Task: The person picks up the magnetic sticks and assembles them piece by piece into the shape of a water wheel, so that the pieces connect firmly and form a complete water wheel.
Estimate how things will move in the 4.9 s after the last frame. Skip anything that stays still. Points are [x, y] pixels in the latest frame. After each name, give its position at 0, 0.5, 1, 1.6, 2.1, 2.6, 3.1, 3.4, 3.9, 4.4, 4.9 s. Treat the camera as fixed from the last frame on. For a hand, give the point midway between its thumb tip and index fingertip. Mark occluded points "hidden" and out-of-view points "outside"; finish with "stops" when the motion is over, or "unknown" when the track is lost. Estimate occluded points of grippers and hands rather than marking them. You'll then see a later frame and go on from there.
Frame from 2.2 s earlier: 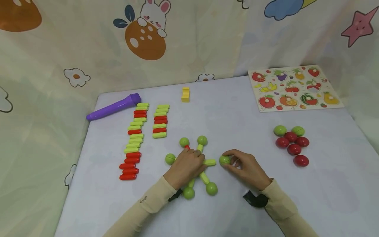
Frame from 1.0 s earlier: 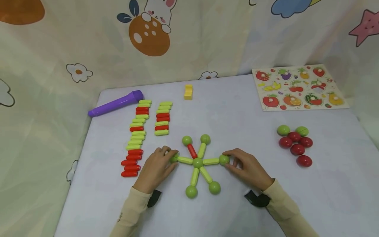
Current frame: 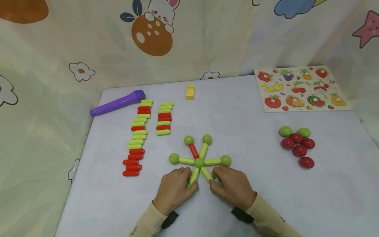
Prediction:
magnetic stick-and-ball wheel assembly: [200, 163] [199, 162] [200, 162] [202, 161] [205, 160] stops
green magnetic ball: [226, 161] [225, 161] [225, 161] [227, 155] [227, 147] [226, 146] [228, 147] [228, 147] [225, 143] stops
light green magnetic stick: [163, 132] [163, 132] [163, 132] [163, 132] [163, 132] [163, 132] [163, 132] [163, 132] [163, 132] [165, 133] [189, 146]
left hand: [193, 183] [188, 172] [186, 164] [189, 166] [193, 170] [198, 176] [195, 170] [192, 150] [187, 156] [167, 136] [190, 148]
right hand: [214, 182] [219, 162] [219, 163] [221, 165] [222, 163] [222, 170] [222, 169] [221, 169] [223, 166] stops

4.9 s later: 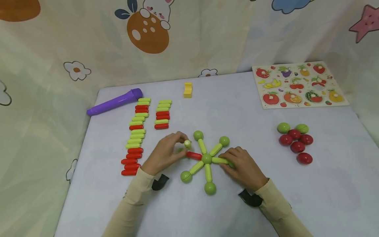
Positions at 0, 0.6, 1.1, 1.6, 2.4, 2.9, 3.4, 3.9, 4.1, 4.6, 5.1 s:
magnetic stick-and-ball wheel assembly: [207, 159] [207, 159] [208, 159] [207, 160] [207, 159] [206, 158] [204, 158] [205, 164] [205, 165] [206, 168] [206, 170]
green magnetic ball: [224, 142] [224, 142] [224, 142] [224, 142] [224, 142] [221, 141] [219, 141] [217, 141] [219, 141] [219, 145] [216, 145]
light green magnetic stick: [187, 144] [208, 155] [208, 155] [206, 155] [203, 146] [212, 145] [210, 135] [204, 141] [201, 142] [202, 145] [204, 147]
left hand: [188, 147] [209, 157] [211, 157] [211, 160] [207, 151] [206, 147] [196, 138] [194, 142] [193, 145] [201, 148] [202, 150]
right hand: [221, 164] [220, 164] [221, 163] [221, 163] [220, 160] [213, 147] [212, 137] [209, 140] [214, 140] [218, 146] [216, 147]

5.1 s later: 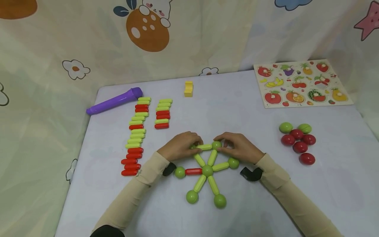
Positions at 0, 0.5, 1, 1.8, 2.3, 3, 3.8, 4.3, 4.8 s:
green magnetic ball: [217, 145] [217, 147] [217, 147] [217, 147] [217, 147] [217, 148] [204, 146] [185, 147] [183, 173]
light green magnetic stick: [204, 147] [204, 148] [204, 148] [204, 148] [205, 148] [208, 148] hidden hidden [189, 187]
red magnetic stick: [162, 126] [162, 126] [162, 126] [172, 135] [206, 157] [230, 152] [216, 152] [199, 144] [191, 161]
left hand: [203, 150] [191, 149] [164, 133] [176, 138] [209, 160] [216, 158] [205, 159] [193, 158] [187, 158]
right hand: [217, 147] [240, 134] [275, 131] [250, 138] [212, 157] [230, 155] [227, 156] [229, 161] [230, 157]

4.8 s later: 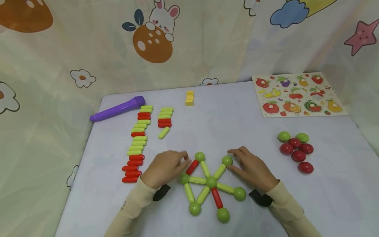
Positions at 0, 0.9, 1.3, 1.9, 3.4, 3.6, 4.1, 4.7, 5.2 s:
magnetic stick-and-ball wheel assembly: [211, 182] [208, 185] [206, 189] [205, 190] [201, 167] [203, 171] [205, 176] stops
green magnetic ball: [184, 178] [181, 184] [180, 189] [180, 190] [184, 190] [189, 198] [200, 207] stops
light green magnetic stick: [189, 193] [186, 198] [185, 203] [184, 204] [199, 192] [204, 198] [214, 202] stops
red magnetic stick: [192, 167] [188, 171] [184, 180] [183, 181] [181, 179] [184, 186] [189, 195] stops
light green magnetic stick: [164, 132] [187, 146] [208, 163] [207, 164] [187, 151] [186, 157] [185, 163] [184, 172] [184, 172]
red magnetic stick: [165, 125] [165, 125] [165, 125] [165, 125] [165, 125] [165, 125] [165, 125] [165, 125] [182, 142]
left hand: [188, 164] [190, 149] [208, 165] [208, 165] [190, 169] [190, 174] [192, 166] [173, 132] [185, 142]
right hand: [230, 163] [225, 165] [222, 167] [222, 167] [232, 159] [231, 161] [230, 165] stops

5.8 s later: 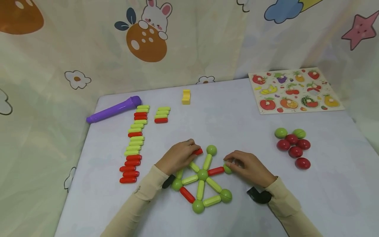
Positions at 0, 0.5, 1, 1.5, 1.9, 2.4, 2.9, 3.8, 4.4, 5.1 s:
red magnetic stick: [161, 120] [161, 120] [161, 120] [161, 120] [160, 120] [165, 131] [197, 150] [218, 155] [216, 157] [216, 158]
left hand: [200, 154] [196, 155] [194, 156] [194, 155] [172, 130] [169, 133] [202, 153] [217, 158] [205, 160] [205, 162]
right hand: [227, 164] [221, 159] [216, 159] [215, 161] [217, 166] [227, 169] [227, 168] [222, 158] [221, 160] [226, 168]

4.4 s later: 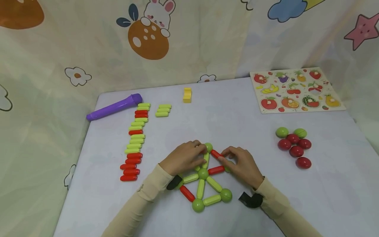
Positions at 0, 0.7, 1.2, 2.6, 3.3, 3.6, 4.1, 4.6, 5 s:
magnetic stick-and-ball wheel assembly: [203, 174] [203, 173] [203, 174] [209, 170] stops
green magnetic ball: [198, 205] [198, 205] [198, 205] [236, 183] [237, 183] [238, 183] [238, 183] [237, 181] [237, 180]
light green magnetic stick: [212, 200] [212, 200] [212, 200] [232, 166] [232, 166] [232, 166] [232, 165] hidden hidden
red magnetic stick: [187, 194] [187, 194] [187, 194] [225, 191] stops
red magnetic stick: [218, 156] [218, 157] [218, 157] [194, 152] stops
red magnetic stick: [129, 178] [129, 178] [129, 178] [129, 178] [132, 178] [132, 179] [166, 171] [209, 166] [217, 151]
left hand: [207, 159] [206, 161] [205, 160] [187, 183] [133, 181] [134, 182] [170, 173] [211, 163] [205, 152]
right hand: [222, 159] [227, 167] [227, 168] [234, 172] [233, 173] [233, 173] [232, 168] [208, 169] [216, 154]

